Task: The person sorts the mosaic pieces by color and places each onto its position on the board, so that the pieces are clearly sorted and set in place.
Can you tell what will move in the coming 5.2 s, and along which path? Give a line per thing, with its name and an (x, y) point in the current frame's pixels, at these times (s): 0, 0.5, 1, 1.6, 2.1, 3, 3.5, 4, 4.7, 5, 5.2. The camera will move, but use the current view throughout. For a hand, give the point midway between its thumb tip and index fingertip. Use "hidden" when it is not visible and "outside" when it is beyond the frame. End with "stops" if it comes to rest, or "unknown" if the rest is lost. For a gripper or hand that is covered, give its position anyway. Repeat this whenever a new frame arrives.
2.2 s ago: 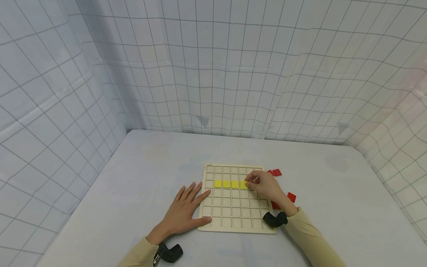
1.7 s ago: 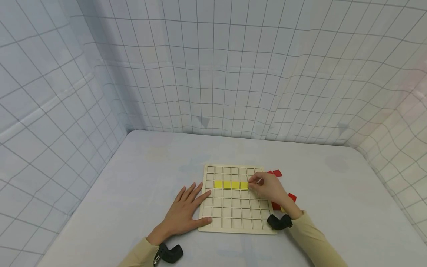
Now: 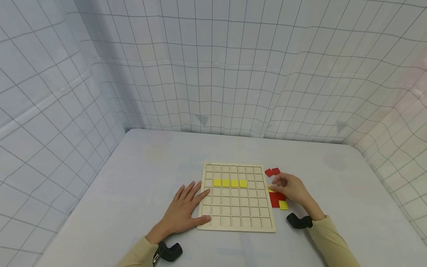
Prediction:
yellow square tile: (272, 190) (273, 189) (274, 186) (275, 185) (275, 185) (256, 183) (252, 184) stops
right hand: (265, 186) (266, 185) (266, 187) (267, 186) (268, 184) (251, 182) (247, 182) (247, 183) (247, 184) (249, 187) (254, 190)

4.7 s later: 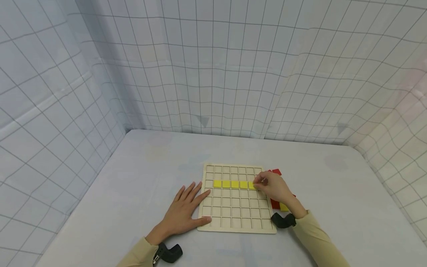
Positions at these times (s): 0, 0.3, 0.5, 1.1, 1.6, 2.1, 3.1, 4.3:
yellow square tile: (284, 207) (284, 207) (284, 207) (284, 207) (284, 206) (285, 207) (287, 209) (273, 191)
right hand: (247, 185) (250, 188) (255, 191) (275, 202) (277, 205) (278, 207) (280, 211) (267, 191)

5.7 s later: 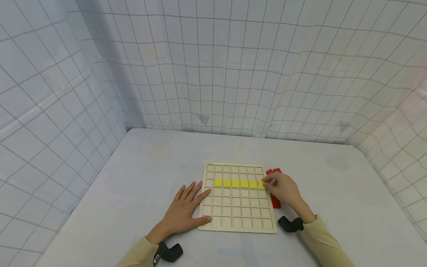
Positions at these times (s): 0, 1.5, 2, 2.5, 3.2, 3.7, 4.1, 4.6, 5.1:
red square tile: (291, 195) (291, 195) (292, 196) (293, 197) (295, 200) (295, 200) (295, 199) (288, 196) (264, 190)
right hand: (257, 184) (282, 190) (283, 197) (284, 198) (285, 201) (285, 202) (285, 200) (281, 197) (258, 192)

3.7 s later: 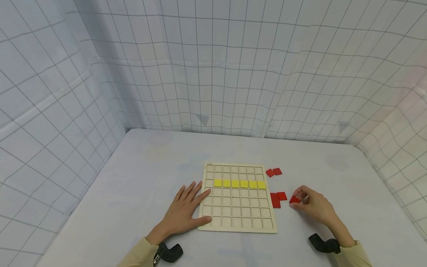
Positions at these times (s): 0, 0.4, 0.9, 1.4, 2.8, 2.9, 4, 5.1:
red square tile: (295, 200) (294, 198) (288, 196) (263, 190) (219, 189) stops
right hand: (285, 201) (284, 199) (280, 197) (258, 192) (215, 188) (214, 188) (213, 190) (240, 193)

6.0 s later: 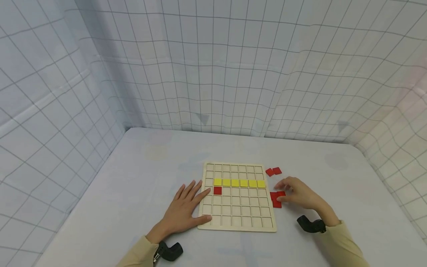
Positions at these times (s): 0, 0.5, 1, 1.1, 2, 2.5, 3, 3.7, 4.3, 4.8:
red square tile: (281, 194) (281, 195) (281, 194) (281, 194) (283, 193) (281, 187) (265, 185) (237, 185) (228, 189) (227, 190)
right hand: (269, 194) (273, 195) (274, 195) (274, 195) (275, 193) (273, 188) (260, 186) (233, 185) (224, 189) (222, 190)

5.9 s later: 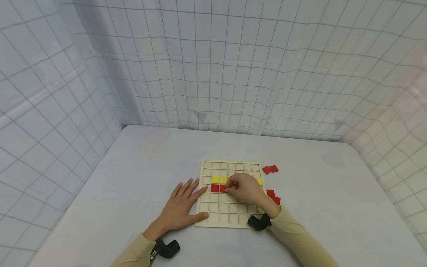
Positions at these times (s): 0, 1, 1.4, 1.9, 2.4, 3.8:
red square tile: (277, 200) (277, 200) (277, 200) (277, 200) (276, 201) (261, 192)
right hand: (220, 190) (265, 194) (268, 200) (268, 202) (269, 201) (254, 193)

